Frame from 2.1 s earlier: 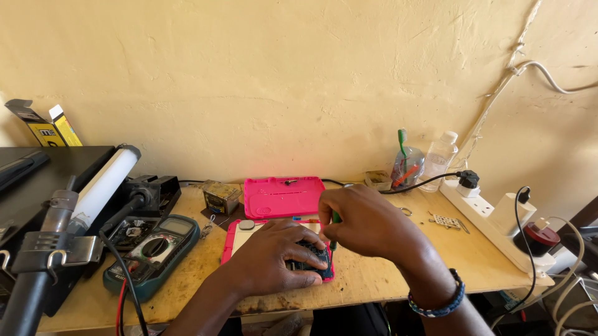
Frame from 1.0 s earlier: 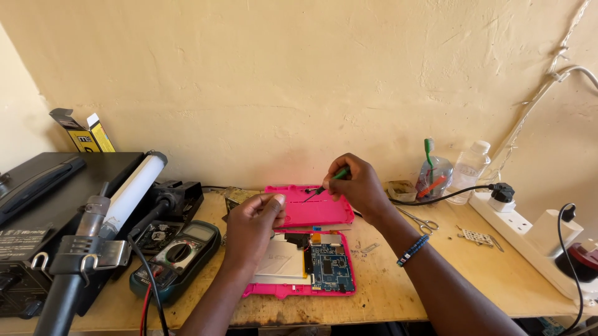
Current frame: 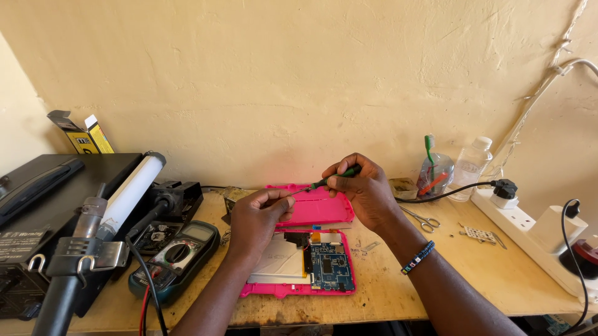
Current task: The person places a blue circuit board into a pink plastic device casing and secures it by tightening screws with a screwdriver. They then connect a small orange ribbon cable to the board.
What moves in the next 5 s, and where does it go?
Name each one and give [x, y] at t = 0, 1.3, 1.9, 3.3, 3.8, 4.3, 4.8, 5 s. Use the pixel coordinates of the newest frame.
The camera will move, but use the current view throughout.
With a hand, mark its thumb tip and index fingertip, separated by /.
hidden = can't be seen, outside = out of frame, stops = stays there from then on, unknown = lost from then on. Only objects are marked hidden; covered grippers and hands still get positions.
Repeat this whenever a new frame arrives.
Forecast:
green screwdriver: [327, 181] [327, 184] [337, 198] [315, 229] [318, 241] [316, 245] [313, 236] [315, 234]
left hand: [290, 201]/[287, 192] [289, 208]/[290, 200] [306, 248]/[314, 233] [313, 275]/[307, 257] [317, 275]/[312, 255] [313, 278]/[307, 260] [309, 274]/[304, 251] [309, 273]/[307, 254]
right hand: [329, 182]/[342, 172] [325, 188]/[333, 176] [336, 194]/[333, 158] [298, 247]/[300, 243] [310, 249]/[308, 253] [309, 264]/[294, 248] [294, 244]/[302, 242] [301, 247]/[299, 242]

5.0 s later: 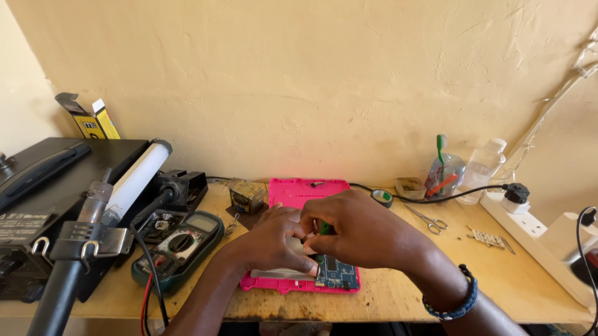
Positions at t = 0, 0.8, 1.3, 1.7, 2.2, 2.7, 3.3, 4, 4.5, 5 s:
green screwdriver: [324, 230] [366, 184] [377, 216] [377, 208] [385, 212] [396, 218] stops
left hand: [313, 269]/[311, 249] [317, 236]/[317, 234] [316, 222]/[317, 228] [303, 206]/[308, 209] [313, 245]/[316, 239] [316, 240]/[314, 236] [317, 255]/[319, 252] [322, 266]/[324, 256] [304, 260]/[300, 262] [300, 252]/[299, 255]
right hand: [308, 243]/[306, 237] [379, 187]/[369, 186] [392, 215]/[379, 211] [392, 216]/[393, 214] [330, 213]/[326, 210] [312, 230]/[311, 232] [326, 240]/[327, 243] [324, 232]/[323, 235] stops

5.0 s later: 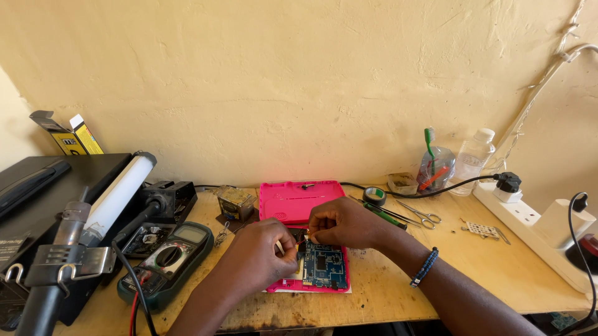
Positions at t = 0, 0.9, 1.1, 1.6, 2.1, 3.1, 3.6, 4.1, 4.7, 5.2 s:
left hand: [291, 258]/[290, 261] [300, 253]/[305, 250] [298, 266]/[308, 267] [300, 264]/[305, 264] [303, 267]/[305, 264] [304, 265]/[304, 265] [302, 263]/[305, 264] [300, 263]/[302, 264] [298, 264]/[301, 264] [303, 266]/[302, 265]
right hand: [312, 238]/[313, 239] [312, 241]/[312, 241] [311, 241]/[312, 242] [312, 244]/[309, 242] [311, 245]/[309, 245] [318, 209]/[314, 213] [318, 208]/[314, 212] [311, 241]/[309, 242] [313, 265]/[302, 265] [315, 221]/[311, 225]

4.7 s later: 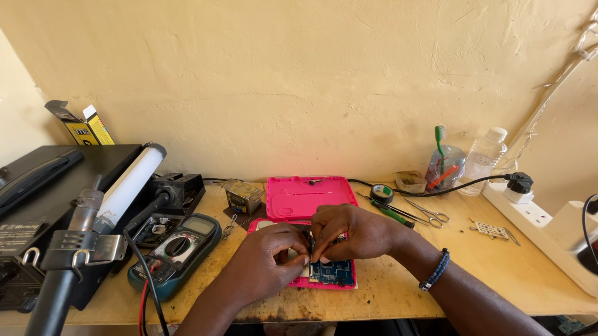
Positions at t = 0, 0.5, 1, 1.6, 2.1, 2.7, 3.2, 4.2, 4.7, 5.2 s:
left hand: [306, 258]/[308, 259] [310, 260]/[309, 259] [300, 239]/[310, 234] [308, 232]/[310, 216] [308, 235]/[310, 225] [310, 238]/[308, 234] [306, 235]/[307, 237] [305, 235]/[313, 233] stops
right hand: [320, 260]/[310, 259] [323, 216]/[319, 220] [336, 231]/[324, 233] [319, 221]/[315, 221] [313, 230]/[313, 225] [331, 228]/[319, 234] [320, 233]/[316, 233] [323, 218]/[324, 226] [320, 230]/[321, 227] [316, 226]/[317, 224]

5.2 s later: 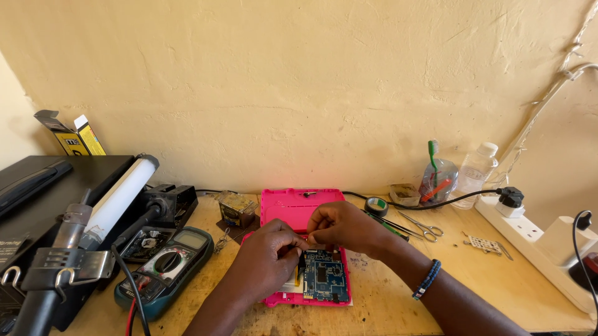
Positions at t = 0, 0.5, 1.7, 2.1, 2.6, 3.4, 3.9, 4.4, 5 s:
right hand: [311, 240]/[311, 238] [311, 240]/[309, 236] [315, 241]/[309, 234] [317, 245]/[310, 232] [315, 246]/[313, 232] [315, 238]/[314, 243] [317, 237]/[320, 246] [324, 235]/[318, 239] [320, 230]/[318, 243]

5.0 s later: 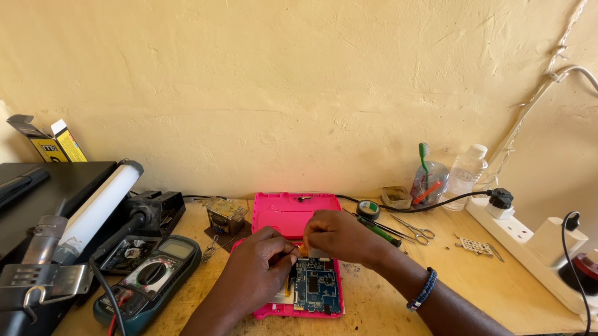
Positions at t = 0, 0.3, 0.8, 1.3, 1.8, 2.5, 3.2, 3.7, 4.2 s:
right hand: [311, 236]/[309, 249] [305, 244]/[313, 249] [304, 247]/[318, 251] [312, 249]/[329, 245] [307, 250]/[327, 248] [310, 249]/[329, 248] [308, 250]/[331, 245] [301, 249]/[313, 255] [312, 252]/[318, 255]

